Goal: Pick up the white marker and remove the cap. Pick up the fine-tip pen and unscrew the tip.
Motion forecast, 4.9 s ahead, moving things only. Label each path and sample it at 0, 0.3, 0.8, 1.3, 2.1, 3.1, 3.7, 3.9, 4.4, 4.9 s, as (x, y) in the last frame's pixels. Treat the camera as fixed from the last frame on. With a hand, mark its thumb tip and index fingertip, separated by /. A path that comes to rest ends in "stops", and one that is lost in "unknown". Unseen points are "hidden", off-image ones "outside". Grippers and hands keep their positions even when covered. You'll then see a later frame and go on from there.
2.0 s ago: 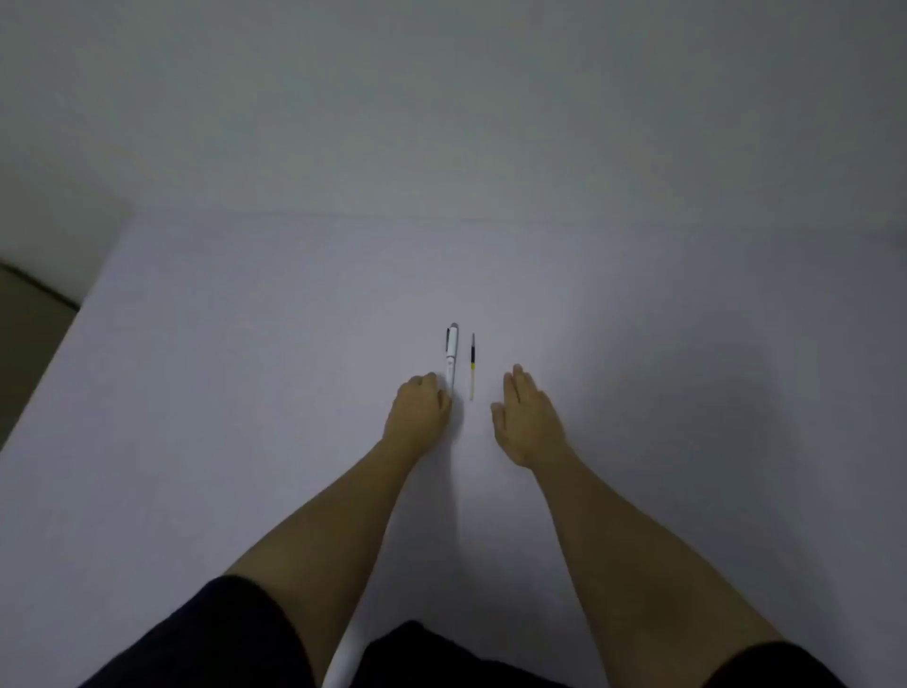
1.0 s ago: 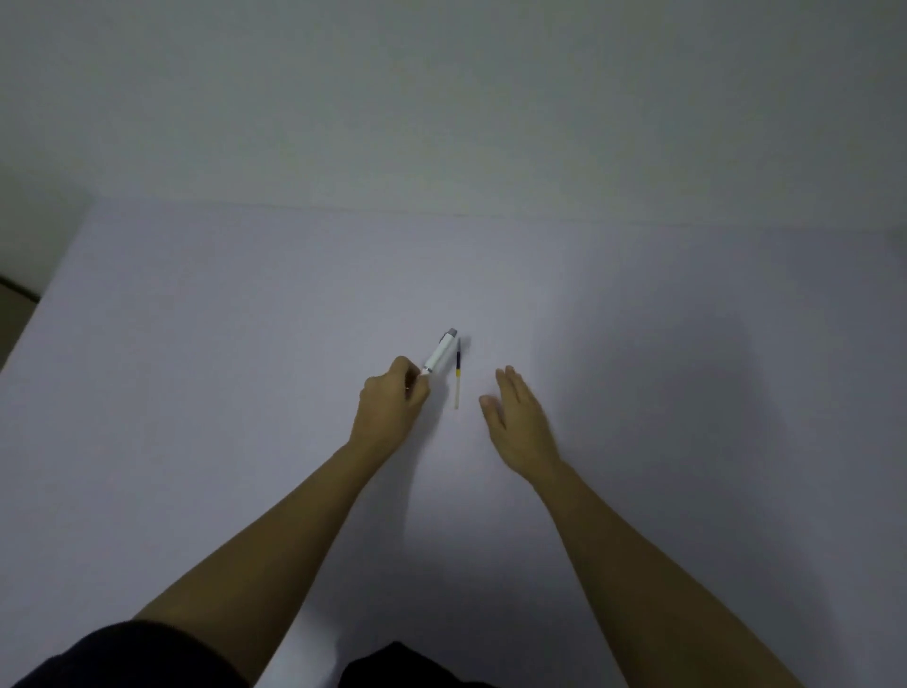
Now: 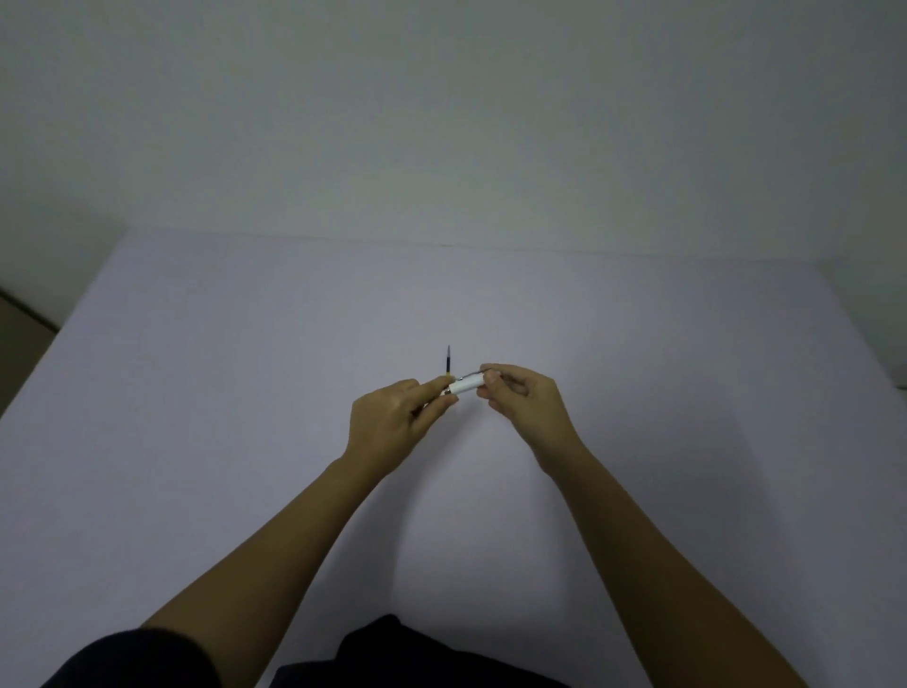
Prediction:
white pen barrel: (437, 396) (413, 415) (411, 387) (410, 386) (442, 372) (451, 373) (447, 380) stops
white pen cap with clip: (469, 382) (489, 389) (480, 410) stops
silver conical pen tip: hidden (441, 403) (434, 373) (433, 374) (462, 372) (493, 364) (479, 374) (488, 369) (477, 369) (473, 370)
left hand: (454, 392)/(453, 377) (434, 407)/(428, 386) (425, 380)/(419, 365) (424, 381)/(419, 364) (446, 375)/(437, 372) stops
right hand: (488, 374)/(480, 369) (502, 383)/(500, 380) (486, 396)/(490, 394) (491, 390)/(498, 389) (462, 367)/(461, 370) (469, 370)/(472, 362) (478, 365)/(486, 377) (474, 371)/(482, 367) (479, 362)/(480, 372) (472, 365)/(481, 372)

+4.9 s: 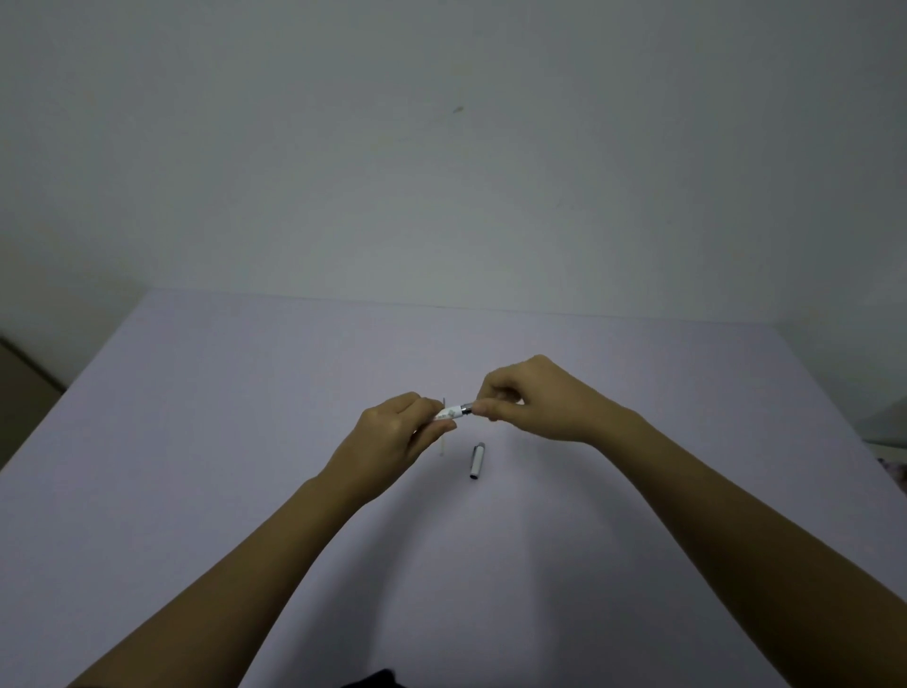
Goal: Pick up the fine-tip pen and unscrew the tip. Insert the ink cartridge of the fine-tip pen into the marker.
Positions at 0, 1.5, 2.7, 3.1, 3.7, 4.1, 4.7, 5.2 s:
white pen barrel: (444, 416) (417, 406) (420, 405) (417, 401) (402, 421) (397, 391) (384, 397) (381, 397)
silver conical pen tip: (471, 409) (478, 361) (484, 457) stops
white ink refill with black tip: hidden (440, 364) (438, 353) (436, 351) (452, 363) (455, 402) (459, 413) (459, 413)
ink refill with yellow band: (444, 431) (444, 431) (444, 431) (444, 431) (444, 431) (444, 431) (442, 427) (430, 415)
left hand: (452, 412)/(439, 412) (427, 407)/(428, 423) (428, 400)/(430, 413) (426, 395)/(427, 409) (413, 413)/(409, 431) (405, 385)/(403, 404) (392, 390)/(391, 409) (386, 398)/(390, 389)
right hand: (469, 406)/(477, 413) (478, 367)/(481, 356) (483, 459)/(492, 462) (483, 405)/(475, 406) (466, 368)/(465, 372) (459, 405)/(464, 408) (437, 411)/(448, 414) (433, 400)/(436, 399)

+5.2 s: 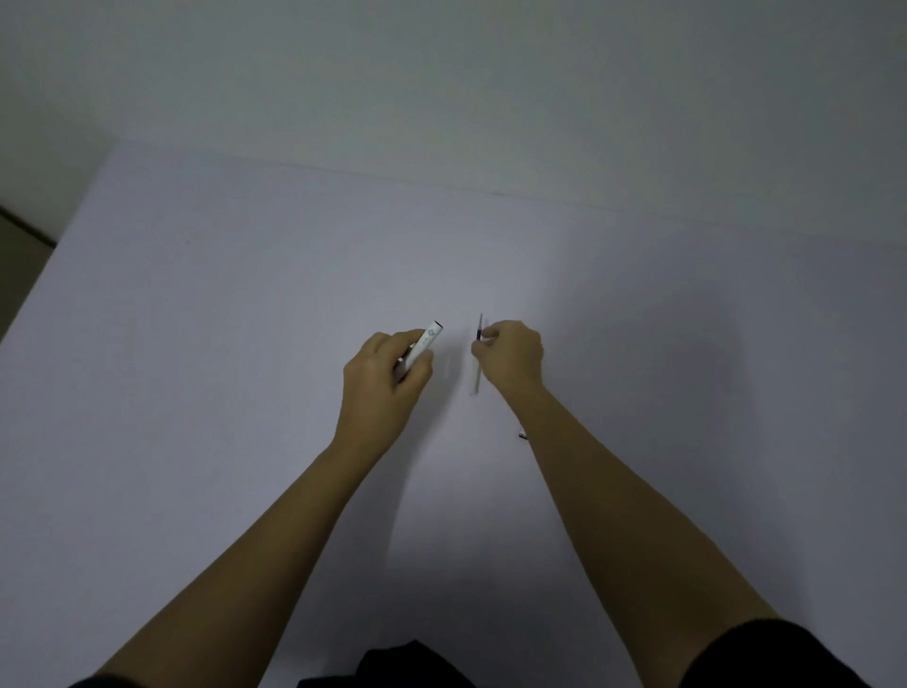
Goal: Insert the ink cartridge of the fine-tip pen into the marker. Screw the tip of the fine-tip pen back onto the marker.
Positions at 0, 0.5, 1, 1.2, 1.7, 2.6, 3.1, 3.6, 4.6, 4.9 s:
white pen barrel: (418, 349) (480, 374) (503, 386) (508, 374) (510, 370) (497, 362) (489, 391) (495, 391) (507, 399) (511, 406)
silver conical pen tip: (544, 417) (544, 417) (544, 417) (544, 417) (544, 417) (561, 427) (604, 350) (587, 352) (569, 387) (567, 404)
ink refill with yellow band: (478, 353) (585, 308) (596, 325) (580, 335) (541, 342) (525, 339) (519, 373) (527, 375) hidden hidden
left hand: (426, 351)/(431, 336) (477, 390)/(485, 374) (492, 397)/(501, 379) (498, 391)/(503, 363) (499, 383)/(494, 376) (487, 377)/(483, 374) (476, 403)/(476, 395) (482, 403)/(478, 397) (495, 409)/(490, 395) (492, 417)/(484, 395)
right hand: (483, 339)/(487, 335) (599, 301)/(600, 295) (614, 319)/(615, 305) (607, 324)/(597, 320) (588, 326)/(567, 338) (561, 417)/(569, 412) (616, 346)/(619, 336) (602, 344)/(605, 333) (576, 365)/(574, 390) (569, 373)/(578, 424)

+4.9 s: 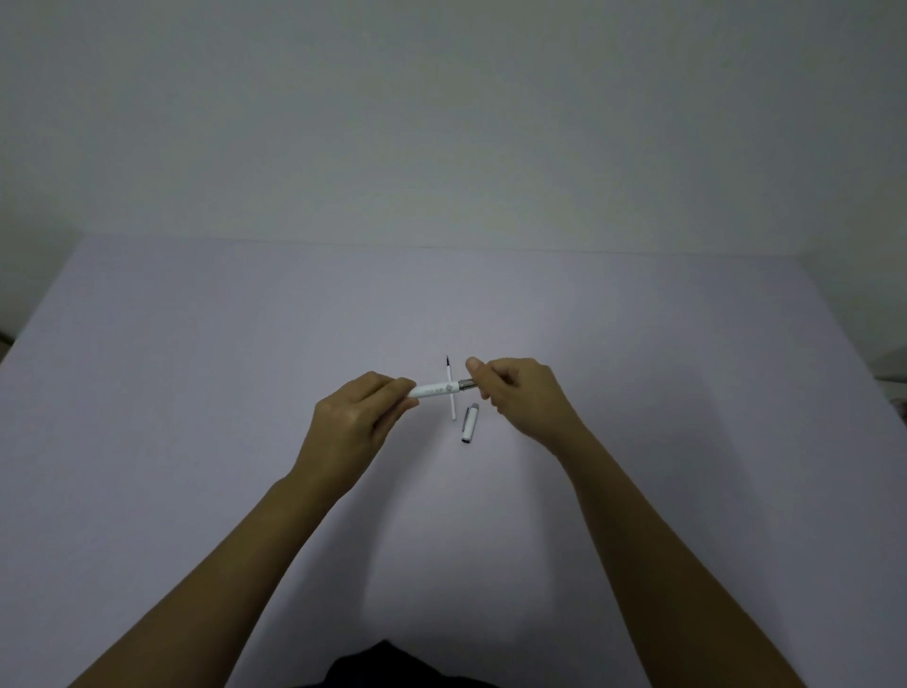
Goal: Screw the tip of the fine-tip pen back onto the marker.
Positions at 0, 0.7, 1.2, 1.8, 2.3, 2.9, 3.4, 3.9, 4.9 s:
white pen barrel: (428, 390) (417, 379) (422, 378) (421, 377) (422, 372) (420, 364) (418, 367) (420, 364) (423, 360)
silver conical pen tip: (471, 383) (460, 363) (469, 366) (470, 366) (475, 364) (471, 352) (469, 357) (471, 353) (479, 346)
left hand: (412, 398)/(408, 387) (399, 390)/(395, 380) (406, 384)/(408, 384) (406, 385)/(410, 379) (402, 382)/(400, 361) (400, 373)/(399, 353) (397, 377)/(395, 357) (399, 373)/(399, 354) (402, 370)/(405, 356)
right hand: (470, 360)/(485, 400) (468, 350)/(461, 361) (481, 368)/(476, 357) (483, 365)/(478, 355) (481, 350)/(479, 357) (474, 351)/(471, 338) (470, 340)/(472, 338) (474, 335)/(475, 341) (480, 338)/(474, 341)

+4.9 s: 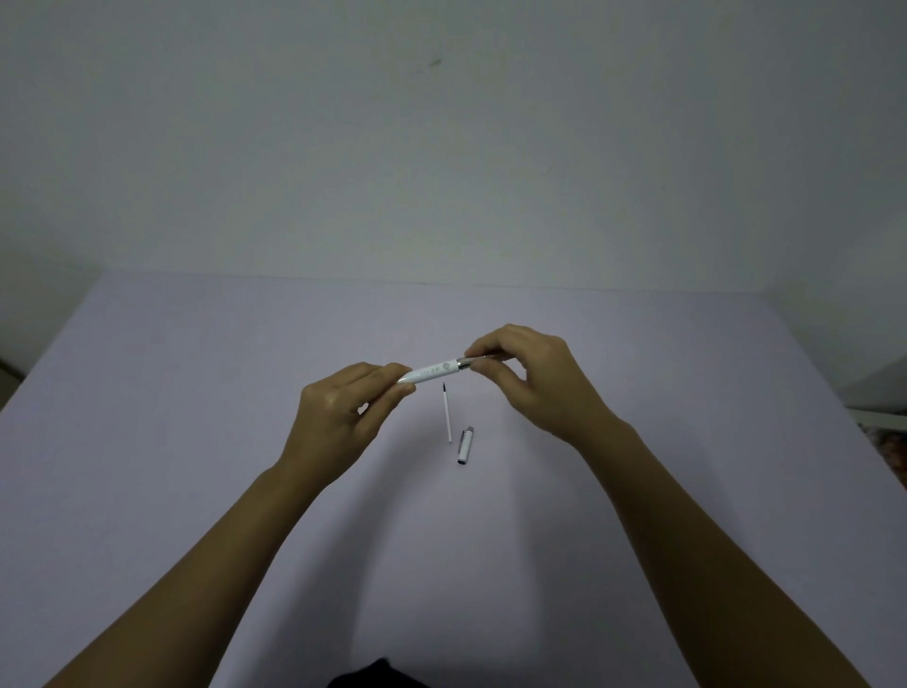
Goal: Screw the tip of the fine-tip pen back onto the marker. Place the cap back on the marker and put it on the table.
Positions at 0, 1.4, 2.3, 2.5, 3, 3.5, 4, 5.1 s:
white pen barrel: (425, 373) (428, 378) (405, 371) (411, 376) (402, 382) (405, 385) (416, 378) (421, 418)
white pen cap with clip: (465, 445) (465, 445) (465, 450) (467, 447) (499, 361) (486, 355) (469, 360) (422, 393)
silver conical pen tip: (475, 360) (470, 367) (448, 350) (452, 358) (444, 365) (448, 371) hidden hidden
left hand: (407, 380)/(409, 370) (411, 382)/(412, 370) (396, 381)/(396, 369) (403, 385)/(403, 375) (394, 394)/(392, 378) (395, 395)/(394, 381) (405, 389)/(401, 373) (424, 436)/(421, 445)
right hand: (476, 353)/(470, 357) (472, 357)/(475, 370) (464, 431)/(478, 431) (464, 433)/(474, 435) (504, 353)/(498, 353) (492, 347)/(488, 346) (474, 353)/(472, 353) (469, 442)/(480, 422)

